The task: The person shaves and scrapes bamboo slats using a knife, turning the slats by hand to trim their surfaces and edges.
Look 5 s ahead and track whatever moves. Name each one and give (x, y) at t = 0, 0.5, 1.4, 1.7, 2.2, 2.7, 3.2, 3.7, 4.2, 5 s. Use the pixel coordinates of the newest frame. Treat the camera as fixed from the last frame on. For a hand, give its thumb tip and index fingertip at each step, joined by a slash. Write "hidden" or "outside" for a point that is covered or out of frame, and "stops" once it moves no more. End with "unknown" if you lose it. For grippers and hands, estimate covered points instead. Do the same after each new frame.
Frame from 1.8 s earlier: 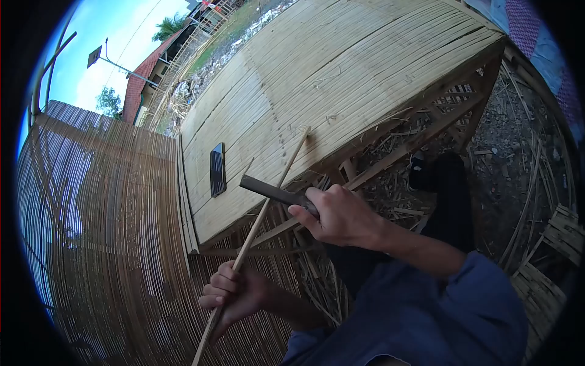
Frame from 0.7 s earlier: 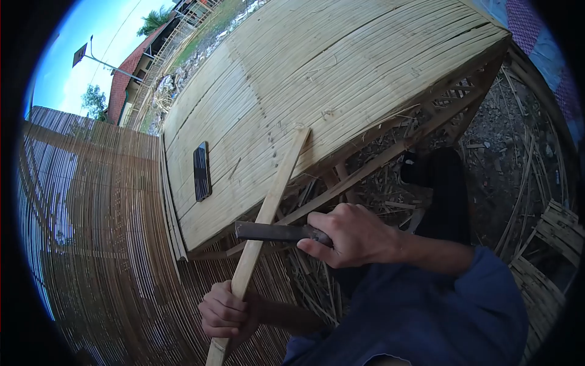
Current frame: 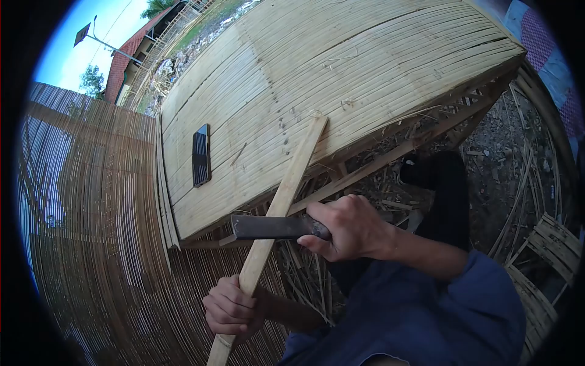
long pale bamboo slat: (261, 249) (261, 250) (262, 243) (260, 246) (250, 241) (249, 239) (251, 249) (254, 245) stops
dark steel knife: (292, 228) (304, 210) (296, 212) (303, 226) (302, 211) (309, 210) (317, 184) (309, 214) (311, 212) (321, 167)
left hand: (234, 350)/(242, 328) (235, 341)/(246, 329) (236, 340)/(245, 327) (232, 354)/(243, 331) (204, 349)/(227, 322) (200, 346)/(224, 320) (201, 346)/(224, 325) (213, 349)/(225, 330) (206, 349)/(221, 329) (203, 351)/(217, 327)
right hand: (297, 242)/(325, 224) (305, 228)/(335, 215) (303, 231)/(336, 218) (310, 239)/(343, 222) (305, 225)/(333, 216) (312, 221)/(341, 211) (318, 202)/(343, 200) (315, 219)/(342, 214) (314, 222)/(342, 214) (323, 188)/(352, 195)

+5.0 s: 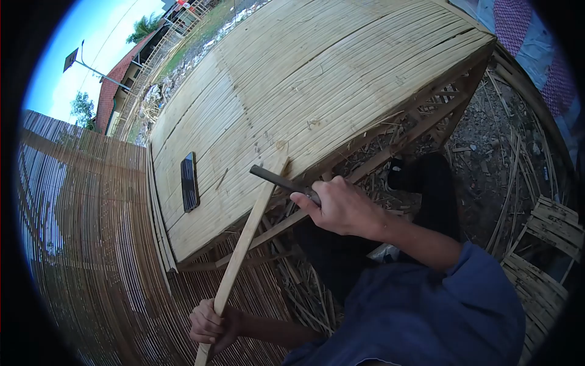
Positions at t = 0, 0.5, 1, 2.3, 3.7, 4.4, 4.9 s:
long pale bamboo slat: (236, 261) (235, 259) (233, 264) (230, 271) (148, 241) (188, 260) (193, 271)
dark steel knife: (291, 186) (298, 180) (287, 210) (290, 189) (295, 176) (292, 173) (251, 214)
left hand: (199, 360)/(212, 338) (198, 363)/(211, 340) (200, 358)/(212, 341) outside/(209, 346) (85, 301)/(95, 274) (132, 359)/(141, 328) (151, 362)/(158, 334)
right hand: (293, 205)/(324, 209) (300, 189)/(330, 200) (289, 214)/(322, 219) (286, 199)/(322, 210) (322, 219)/(311, 171) (314, 211)/(315, 179) (281, 252)/(283, 221)

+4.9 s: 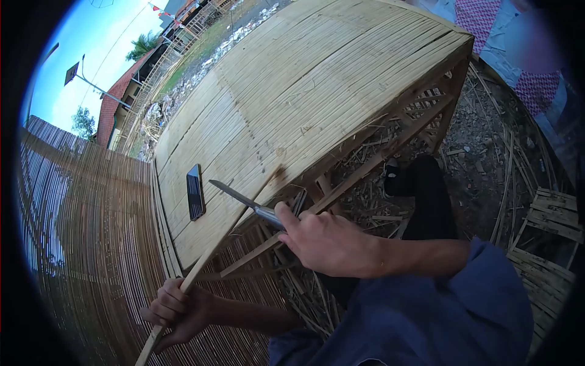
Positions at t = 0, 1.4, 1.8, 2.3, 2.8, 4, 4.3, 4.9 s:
long pale bamboo slat: (201, 263) (238, 264) (235, 260) (230, 263) (232, 272) (243, 263) (237, 268) (232, 271)
dark steel knife: (255, 207) (278, 242) (282, 185) (259, 219) (273, 227) (275, 191) (275, 196) (273, 197)
left hand: (154, 352)/(164, 322) outside/(218, 346) outside/(214, 344) outside/(205, 338) outside/(209, 342) outside/(225, 355) outside/(214, 350) outside/(203, 340)
right hand: (283, 240)/(283, 213) (311, 252)/(306, 231) (307, 207)/(313, 191) (289, 242)/(295, 220) (304, 239)/(303, 221) (303, 216)/(313, 203) (305, 219)/(314, 204) (299, 220)/(309, 204)

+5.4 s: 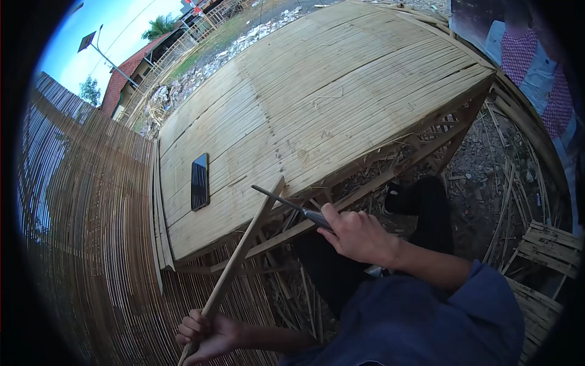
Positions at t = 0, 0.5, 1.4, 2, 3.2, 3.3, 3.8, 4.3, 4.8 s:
long pale bamboo slat: (229, 272) (182, 268) (150, 116) (257, 59) (293, 121) (290, 152) (302, 184) (295, 184) (294, 176)
dark steel knife: (300, 209) (339, 211) (397, 221) (423, 194) (313, 168) (298, 203) (310, 245) (305, 236) (318, 195)
left hand: outside/(193, 341) (123, 333)/(135, 304) (253, 133)/(249, 132) (277, 127)/(249, 102) (162, 321)/(214, 262) (178, 308)/(241, 287) (260, 284)/(285, 290) (259, 264)/(274, 266) (251, 257)/(273, 264)
right hand: (323, 230)/(332, 215) (351, 236)/(356, 217) (400, 239)/(404, 225) (419, 219)/(425, 203) (346, 206)/(342, 163) (332, 235)/(327, 190) (342, 246)/(335, 226) (342, 231)/(335, 222) (347, 202)/(346, 189)

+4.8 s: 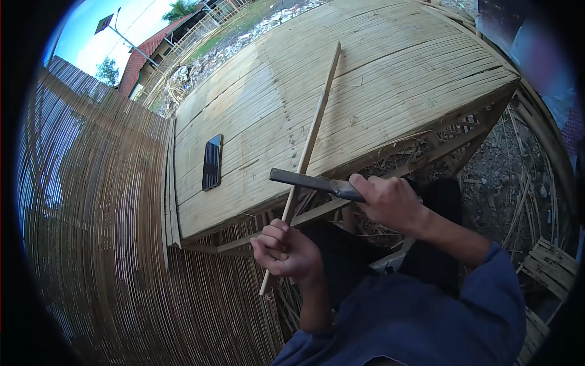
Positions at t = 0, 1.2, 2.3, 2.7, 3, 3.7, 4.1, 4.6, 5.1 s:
long pale bamboo slat: (303, 165) (332, 167) (323, 173) (321, 178) (323, 177) (322, 170) (316, 180) (319, 181) (314, 182)
dark steel knife: (327, 186) (337, 229) (337, 227) (326, 240) (328, 239) (326, 225) (329, 204) (330, 213) (324, 228)
left hand: (253, 243)/(274, 252) (284, 269)/(318, 265) (290, 265)/(313, 267) (290, 265)/(306, 268) (292, 264)/(312, 266) (281, 258)/(305, 263) (273, 277)/(298, 282) (287, 275)/(303, 282) (273, 274)/(293, 284)
right hand: (356, 195)/(356, 182) (336, 243)/(348, 223) (332, 241)/(350, 221) (323, 251)/(344, 229) (325, 254)/(347, 229) (320, 240)/(341, 219) (321, 229)/(343, 210) (326, 225)/(347, 208) (318, 240)/(342, 219)

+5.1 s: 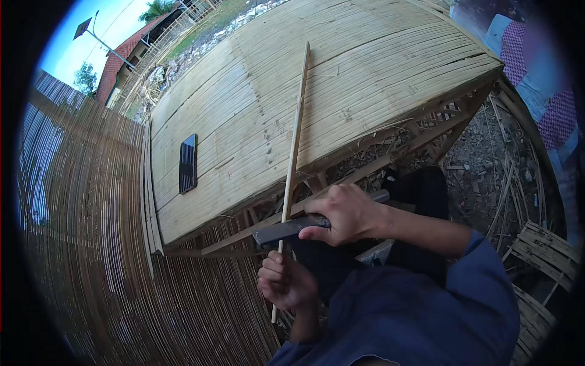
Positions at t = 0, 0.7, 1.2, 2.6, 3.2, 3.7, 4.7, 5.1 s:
long pale bamboo slat: (291, 178) (289, 180) (295, 183) (291, 184) (284, 191) (283, 196) (299, 178) (297, 166)
dark steel knife: (304, 226) (310, 194) (310, 227) (313, 168) (312, 171) (308, 186) (322, 197) (318, 213)
left hand: (255, 278)/(278, 287) (263, 290)/(280, 296) (284, 300)/(286, 304) (281, 287)/(285, 293) (264, 305)/(278, 312) (272, 304)/(280, 309) (350, 278)/(340, 266) (298, 242)/(314, 233)
right hand: (299, 240)/(323, 216) (303, 206)/(333, 191) (308, 237)/(329, 220) (306, 197)/(330, 192) (305, 194)/(334, 195) (302, 194)/(333, 197) (310, 228)/(311, 225) (307, 228)/(312, 223)

